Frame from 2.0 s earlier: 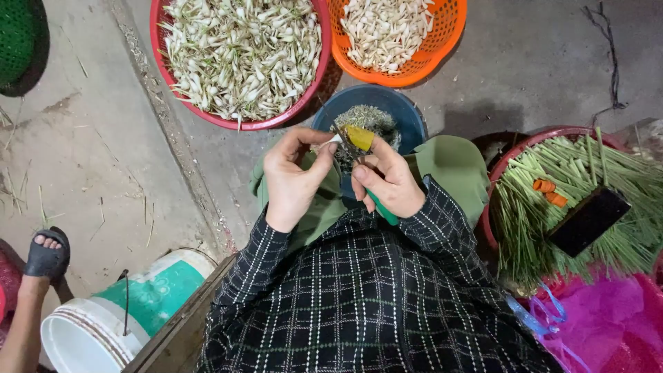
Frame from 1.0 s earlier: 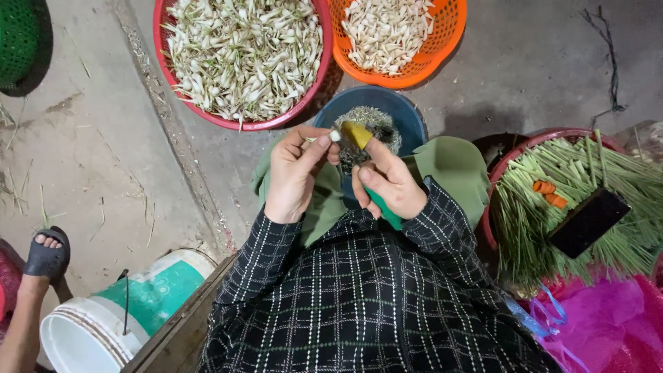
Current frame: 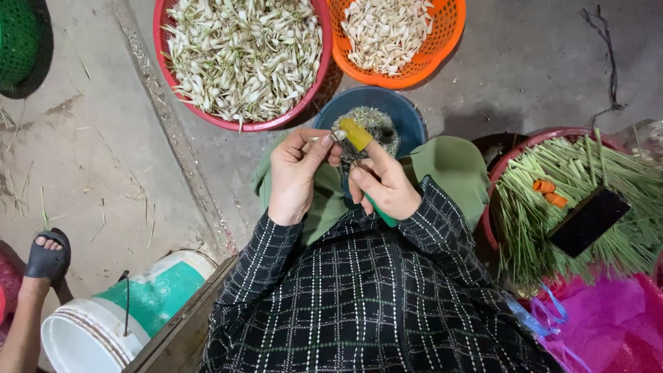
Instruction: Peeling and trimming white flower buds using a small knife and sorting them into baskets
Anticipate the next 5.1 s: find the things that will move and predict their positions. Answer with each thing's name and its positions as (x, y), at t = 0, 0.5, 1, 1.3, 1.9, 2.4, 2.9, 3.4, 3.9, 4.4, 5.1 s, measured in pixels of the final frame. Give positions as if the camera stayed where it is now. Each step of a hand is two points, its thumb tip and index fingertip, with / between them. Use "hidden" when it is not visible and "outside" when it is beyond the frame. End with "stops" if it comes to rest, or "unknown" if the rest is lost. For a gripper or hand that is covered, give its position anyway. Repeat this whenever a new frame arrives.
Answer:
small green-handled knife: (364, 180) (365, 175) (362, 164) (361, 173) (360, 177) (365, 158) (408, 140) (370, 158) (351, 171) stops
left hand: (326, 137)/(330, 134) (323, 135)/(328, 139) (321, 132)/(324, 135) (326, 137)/(328, 137) (324, 133)/(326, 133) (342, 143)/(339, 143) (264, 57)/(268, 65) (247, 52)/(246, 53) (316, 131)/(310, 124) (318, 137)/(312, 129) (325, 140)/(317, 135)
right hand: (356, 170)/(346, 134) (362, 163)/(349, 130) (364, 163)/(349, 130) (358, 166)/(346, 132) (357, 168)/(343, 135) (360, 162)/(357, 134) (406, 132)/(410, 104) (365, 142)/(360, 106) (347, 161)/(335, 125) (354, 163)/(339, 127) (353, 165)/(341, 129)

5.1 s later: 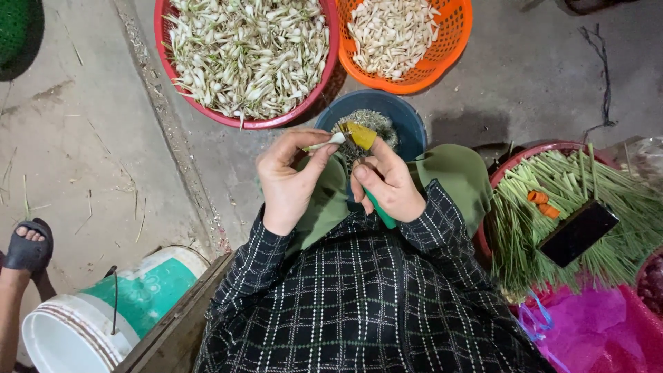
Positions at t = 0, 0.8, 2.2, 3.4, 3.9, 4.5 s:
small green-handled knife: (363, 176) (366, 181) (365, 185) (363, 184) (360, 165) (420, 141)
white bud with green stem: (330, 141) (336, 148) (331, 143) (325, 137) (342, 72) (358, 8)
left hand: (335, 144)/(327, 138) (337, 149)/(333, 142) (317, 140)/(327, 140) (310, 132)/(320, 138) (342, 141)/(341, 141) (342, 38)/(363, 11)
right hand: (360, 169)/(350, 132) (356, 160)/(351, 139) (359, 173)/(350, 137) (357, 174)/(344, 142) (360, 169)/(355, 132) (422, 133)/(425, 104)

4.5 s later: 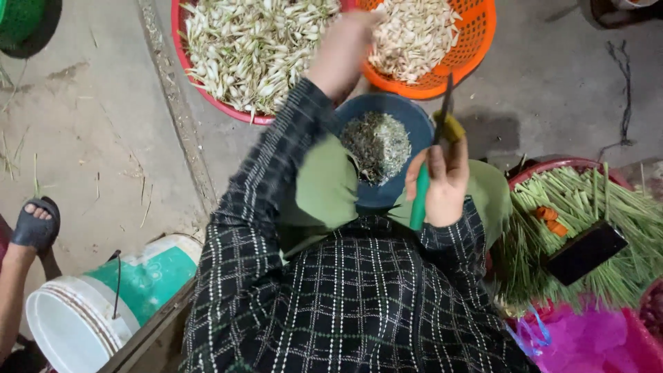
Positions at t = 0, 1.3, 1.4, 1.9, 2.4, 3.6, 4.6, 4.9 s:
small green-handled knife: (432, 153) (364, 177) (364, 177) (361, 172) (366, 181) (380, 194) (376, 196) (382, 201)
white bud with green stem: hidden (285, 67) (315, 93) (334, 149) (338, 148) (346, 158) stops
left hand: (360, 40)/(384, 14) (283, 73)/(285, 55) (303, 100)/(308, 85) (326, 154)/(335, 138) (328, 154)/(333, 138) (338, 159)/(339, 151) (339, 165)/(340, 157) (340, 164)/(343, 156)
right hand: (435, 146)/(440, 115) (360, 158)/(362, 122) (354, 161)/(357, 130) (357, 178)/(352, 142) (367, 183)/(354, 147) (382, 191)/(384, 148) (379, 198)/(370, 161) (378, 198)/(369, 162)

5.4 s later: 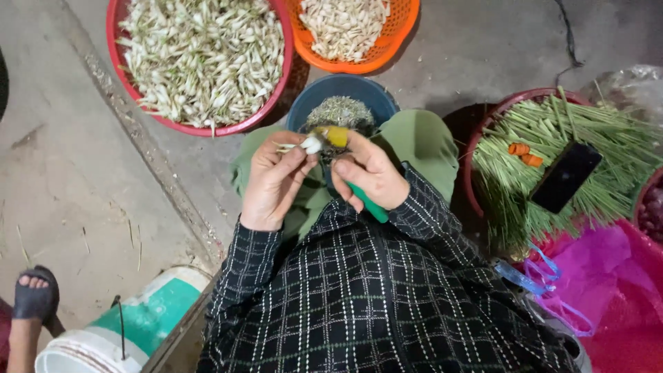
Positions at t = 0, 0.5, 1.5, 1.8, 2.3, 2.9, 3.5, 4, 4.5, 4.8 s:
small green-handled knife: (344, 172) (338, 170) (343, 171) (335, 167) (336, 156) (342, 169) (336, 172) (340, 163) (338, 167) (345, 158)
white bud with green stem: (308, 145) (293, 136) (303, 133) (306, 133) (301, 141) (304, 135) (309, 134) (304, 143) hidden hidden
left hand: (301, 148)/(301, 141) (297, 141)/(286, 127) (307, 139)/(296, 127) (307, 139)/(296, 126) (308, 142)/(299, 132) (302, 138)/(300, 130) (306, 144)/(299, 132) (310, 144)/(304, 135) (313, 143)/(316, 147) (321, 141)/(318, 138)
right hand: (340, 163)/(325, 133) (336, 169)/(322, 130) (340, 156)/(324, 127) (331, 164)/(324, 128) (333, 160)/(323, 137) (341, 160)/(322, 131) (332, 167)/(322, 132) (336, 162)/(320, 140) (334, 164)/(325, 128) (343, 158)/(337, 125)

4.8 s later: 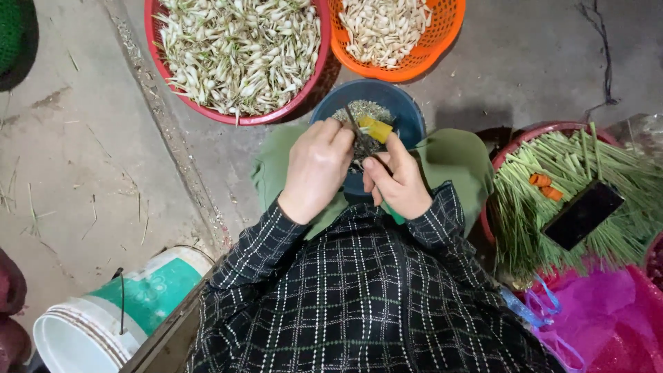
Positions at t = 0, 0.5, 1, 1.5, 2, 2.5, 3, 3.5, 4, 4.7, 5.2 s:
small green-handled knife: (371, 161) (388, 164) (371, 159) (365, 165) (372, 181) (378, 187) (386, 188) (381, 177) (380, 177) (387, 194) (385, 195)
white bud with green stem: hidden hidden hidden (321, 113) (343, 145) (358, 145) (363, 147) (361, 151) (360, 153) stops
left hand: (349, 140)/(347, 137) (315, 10)/(326, 2) (273, 30)/(274, 22) (317, 111)/(310, 103) (341, 146)/(337, 135) (361, 147)/(353, 137) (362, 152)/(361, 142) (361, 155)/(358, 146) stops
right hand: (369, 160)/(368, 127) (385, 144)/(392, 111) (365, 145)/(364, 112) (357, 146)/(345, 113) (367, 178)/(356, 134) (373, 177)/(364, 137) (383, 181)/(373, 141) (380, 185)/(373, 146) (377, 184)/(370, 149) (384, 181)/(371, 146) (382, 185)/(369, 151)

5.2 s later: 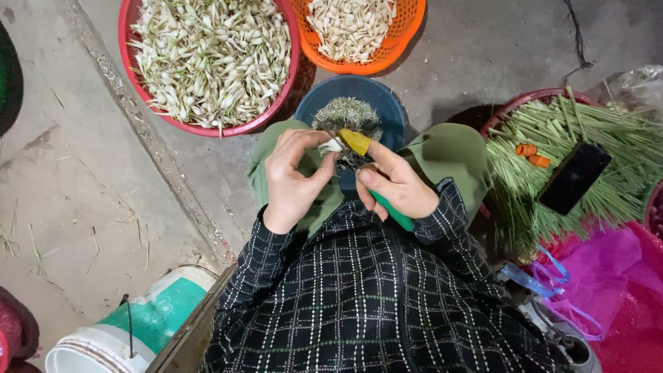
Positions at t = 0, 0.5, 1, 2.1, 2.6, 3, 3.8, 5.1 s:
small green-handled knife: (367, 181) (353, 170) (369, 175) (357, 163) (367, 165) (393, 139) (296, 158) (302, 150)
left hand: (335, 150)/(329, 140) (328, 145)/(336, 142) (329, 141)/(340, 130) (337, 149)/(335, 143) (350, 145)/(348, 149) (339, 18)/(338, 17) (220, 85)/(218, 89) (277, 135)/(271, 122)
right hand: (363, 173)/(344, 141) (351, 178)/(345, 131) (364, 163)/(353, 129) (355, 165)/(346, 132) (364, 152)/(361, 123) (391, 133)/(393, 98) (290, 160)/(276, 127) (302, 154)/(292, 137)

